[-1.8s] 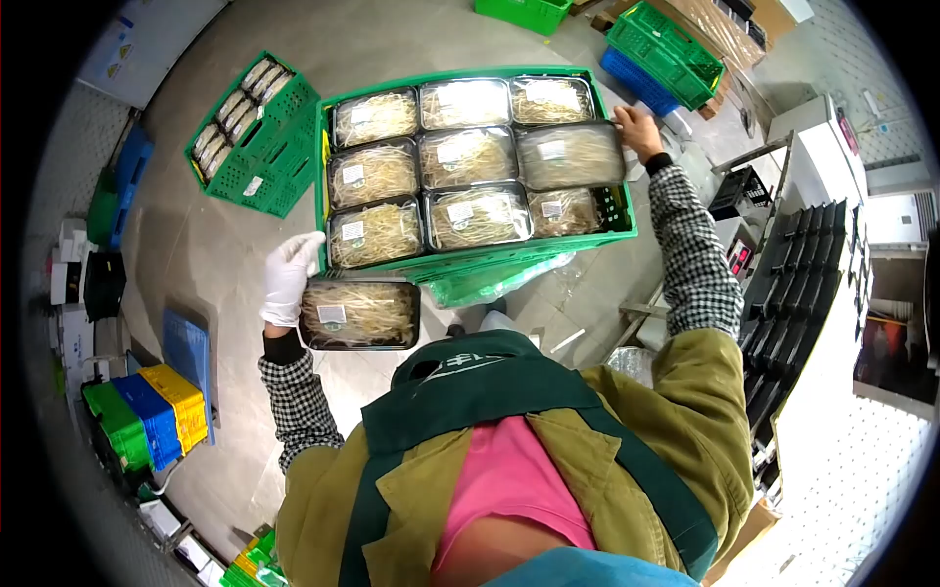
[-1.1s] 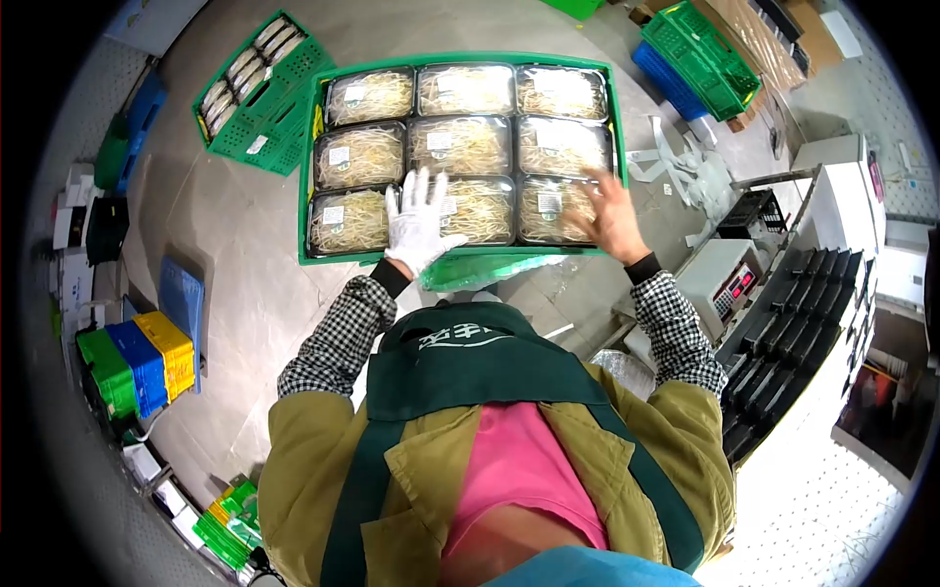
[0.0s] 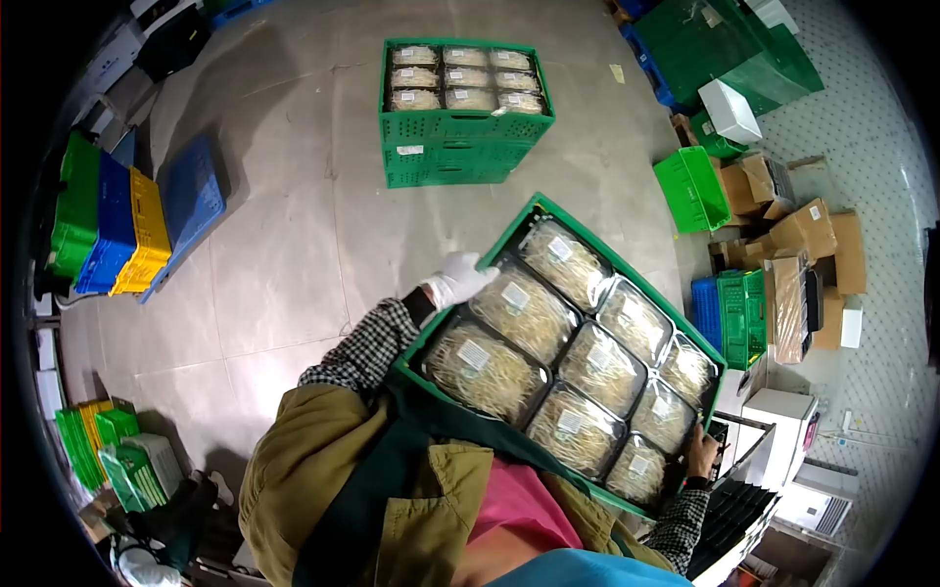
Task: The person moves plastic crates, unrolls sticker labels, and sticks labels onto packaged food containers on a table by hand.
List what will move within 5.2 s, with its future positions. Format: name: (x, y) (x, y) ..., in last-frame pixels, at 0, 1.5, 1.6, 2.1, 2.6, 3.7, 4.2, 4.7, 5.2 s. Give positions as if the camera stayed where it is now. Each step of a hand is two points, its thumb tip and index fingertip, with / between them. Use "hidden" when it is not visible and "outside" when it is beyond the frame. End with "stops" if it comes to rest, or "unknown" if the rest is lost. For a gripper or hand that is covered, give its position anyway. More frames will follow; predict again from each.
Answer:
green crate filled with sprout trays: (566, 360) (463, 50) (469, 53) (471, 52) (472, 58) stops
green folding crate with yellow latches: hidden hidden hidden hidden (605, 312) (627, 389) (620, 374) (604, 367) (598, 368)
left hand: (494, 271)/(481, 265) (378, 73)/(373, 74) (375, 76)/(368, 80) (363, 86)/(354, 87) (366, 79)/(355, 85) (597, 376)/(618, 360) (673, 319)/(685, 316) (598, 384)/(590, 369) (574, 369)/(566, 355)
right hand: (699, 426)/(696, 440) (572, 95)/(577, 97) (572, 95)/(577, 106) (571, 88)/(584, 97) (514, 82)/(524, 96) (622, 432)/(622, 440) (643, 394)/(643, 396) (662, 397)/(666, 393) (694, 413)/(695, 418)

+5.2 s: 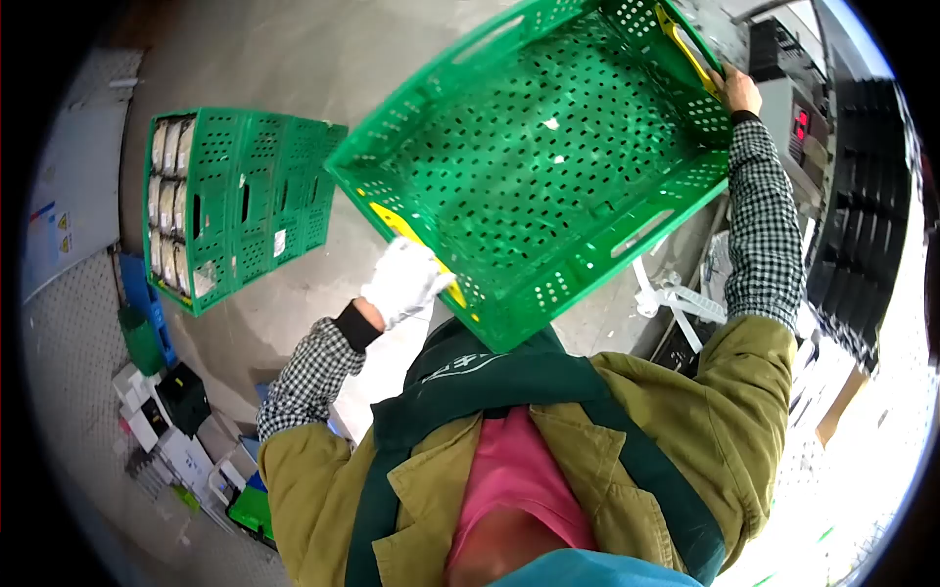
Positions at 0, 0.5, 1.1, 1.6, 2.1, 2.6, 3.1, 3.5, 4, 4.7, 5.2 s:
green folding crate with yellow latches: (540, 158) (560, 147) (606, 120) stops
white label sheet: hidden hidden (825, 402) (830, 390) (771, 443) (728, 469) (747, 478) stops
white sticker label strip: hidden hidden (752, 323) (752, 323) (752, 323) (748, 325) (815, 387) (822, 389) (796, 374) (754, 340) (719, 344)
left hand: (447, 280)/(429, 275) (560, 370)/(581, 352) (690, 408)/(703, 392) (757, 421)/(764, 408) (772, 385)/(768, 384) (771, 325)/(769, 322) (832, 402)/(836, 397) (841, 383)/(841, 376) (852, 301)/(863, 294) (794, 312)/(806, 305) (749, 331)/(749, 320)
right hand: (707, 67)/(718, 69) (709, 283)/(713, 282) (770, 430)/(763, 428) (808, 389)/(803, 388) (739, 458)/(736, 457) (711, 481)/(710, 483) (810, 406)/(809, 399) (818, 424)/(816, 413) (777, 435)/(773, 431) (730, 399)/(729, 392) (708, 395)/(710, 389)

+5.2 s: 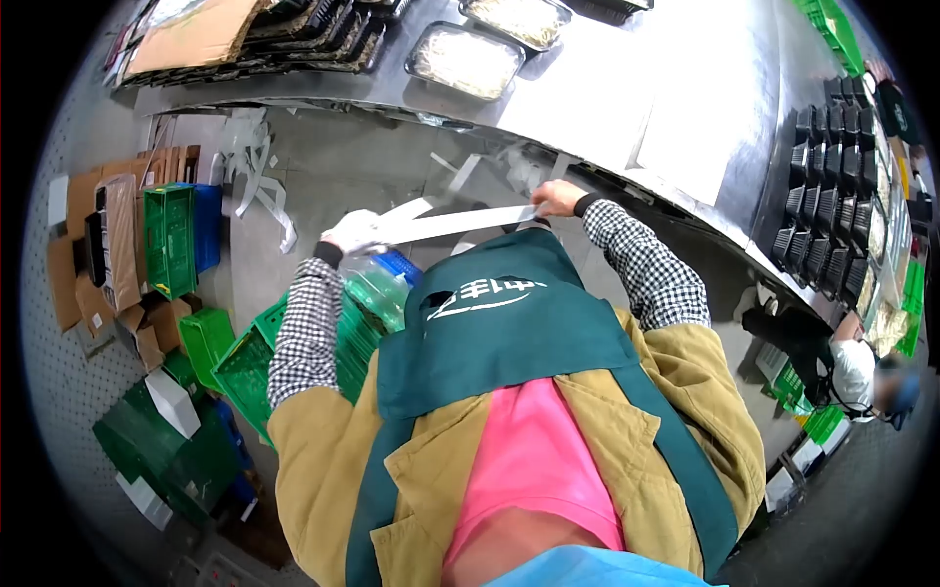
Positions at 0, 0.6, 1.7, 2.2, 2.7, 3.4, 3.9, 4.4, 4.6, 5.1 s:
white sticker label strip: (452, 223) (385, 225) (534, 233) (509, 233) (483, 212) (477, 199) (446, 116) (521, 12) outside (579, 3)
left hand: (388, 243)/(383, 236) (320, 322)/(322, 299) (524, 233)/(519, 234) (492, 233)/(488, 236) (470, 221)/(473, 217) (471, 191)/(488, 182) (436, 125)/(454, 124) (511, 16)/(523, 18) (551, 2)/outside outside
right hand: (537, 215)/(532, 206) (483, 223)/(470, 183) (552, 224)/(550, 222) (572, 190)/(568, 192) (564, 197)/(562, 202) (493, 179)/(490, 167) outside outside outside outside

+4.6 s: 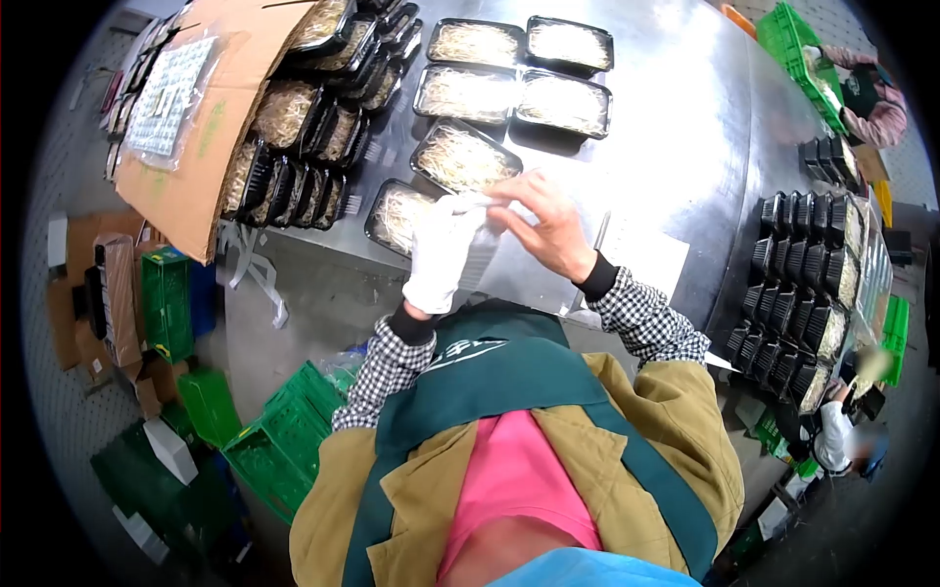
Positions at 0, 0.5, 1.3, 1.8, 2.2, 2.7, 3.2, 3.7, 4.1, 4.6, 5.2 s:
white sticker label strip: (476, 227) (501, 225) (467, 170) (440, 194) (448, 184) (439, 236) (434, 281) (409, 293) (369, 333) (381, 272) hidden
left hand: (476, 219)/(479, 207) (500, 193)/(505, 190) (459, 145)/(460, 150) (437, 178)/(441, 163) (451, 175)/(450, 162) (437, 213)/(442, 200) (444, 250)/(450, 240) (408, 279)/(410, 282) (372, 305)/(376, 290) (373, 250)/(386, 258) (422, 155)/(416, 146)
right hand: (498, 214)/(498, 188) (543, 114)/(537, 113) (484, 134)/(478, 139) (490, 46)/(503, 42) (460, 163)/(458, 171) (483, 93)/(493, 81) (483, 177)/(491, 183) (429, 251)/(434, 250) (421, 239)/(436, 239) (503, 246)/(508, 233) (595, 76)/(598, 66)

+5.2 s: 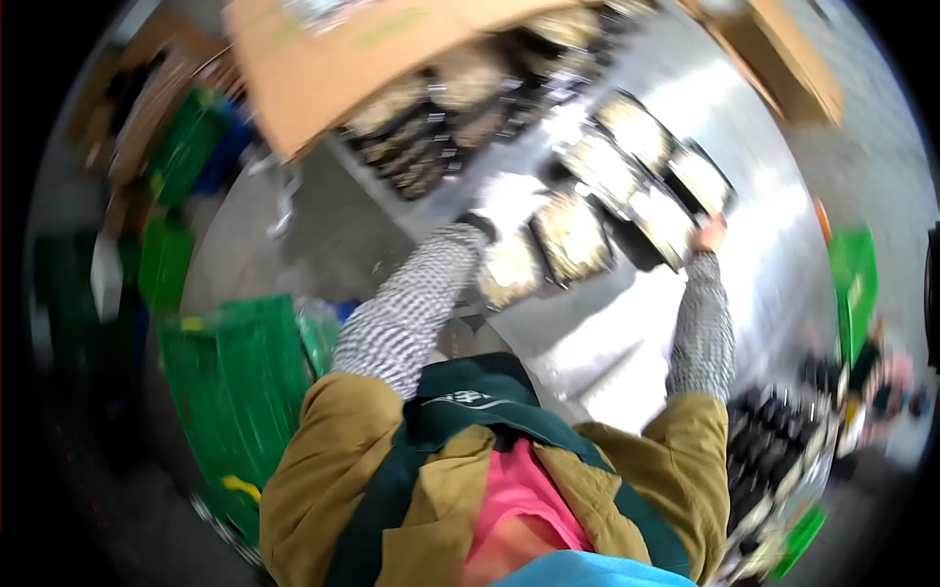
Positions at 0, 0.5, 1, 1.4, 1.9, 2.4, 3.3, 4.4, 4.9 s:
black tray of sprouts: (508, 270) (478, 331) (205, 450) (259, 440) (251, 452) (251, 452) (251, 452) hidden hidden
black tray of sprouts: (570, 236) (503, 277) (170, 448) (226, 436) (227, 440) (227, 440) (227, 440) hidden hidden
black tray of sprouts: (599, 170) (599, 170) (599, 170) (599, 170) (599, 170) (599, 170) (471, 372) (228, 473) (202, 507)
black tray of sprouts: (634, 129) (634, 129) (634, 129) (634, 129) (634, 129) (634, 129) (400, 327) (207, 467) (189, 500)
black tray of sprouts: (661, 225) (681, 242) (406, 386) (232, 390) (230, 413) (233, 407) (233, 407) (251, 386) (195, 395)
black tray of sprouts: (701, 179) (711, 215) (324, 323) (201, 380) (209, 406) (213, 398) (213, 398) (221, 388) (191, 422)
left hand: (546, 202)/(542, 188) (475, 292)/(455, 285) (180, 468)/(185, 471) (229, 458)/(235, 461) (254, 429)/(260, 426) (224, 369)/(235, 384) (303, 405)/(313, 401) (250, 464)/(259, 451) (235, 474)/(245, 463)
right hand: (700, 219)/(708, 212) (730, 244)/(735, 246) (376, 344)/(386, 311) (183, 373)/(184, 362) (209, 402)/(204, 400) (621, 217)/(633, 222) (481, 266)/(495, 262) (216, 376)/(218, 363) (178, 415)/(175, 412)

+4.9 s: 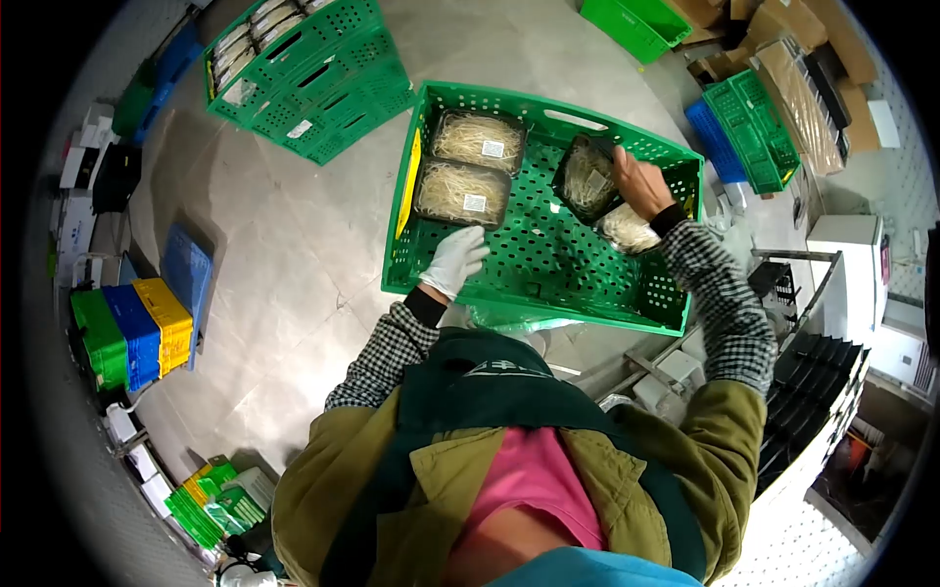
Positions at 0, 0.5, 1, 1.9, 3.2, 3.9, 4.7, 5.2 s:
green folding crate with yellow latches: (543, 205) (543, 205) (543, 205) (543, 205) (543, 205) (480, 192) (259, 37) (268, 14)
black tray of sprouts: (629, 226) (466, 159) (481, 199) (464, 197) (452, 187) stops
black tray of sprouts: (589, 178) (498, 112) (499, 127) (505, 139) (469, 119) stops
left hand: (477, 228)/(478, 231) (444, 185)/(449, 140) (472, 160)/(462, 159) (461, 196)/(440, 220) (410, 196)/(375, 171) (319, 184)/(324, 194) (152, 100)/(156, 104) (178, 61)/(178, 63)
right hand: (614, 164)/(621, 161) (507, 166)/(505, 149) (522, 169)/(506, 164) (525, 168)/(522, 120) (679, 200)/(705, 190) (719, 193)/(721, 219) outside outside

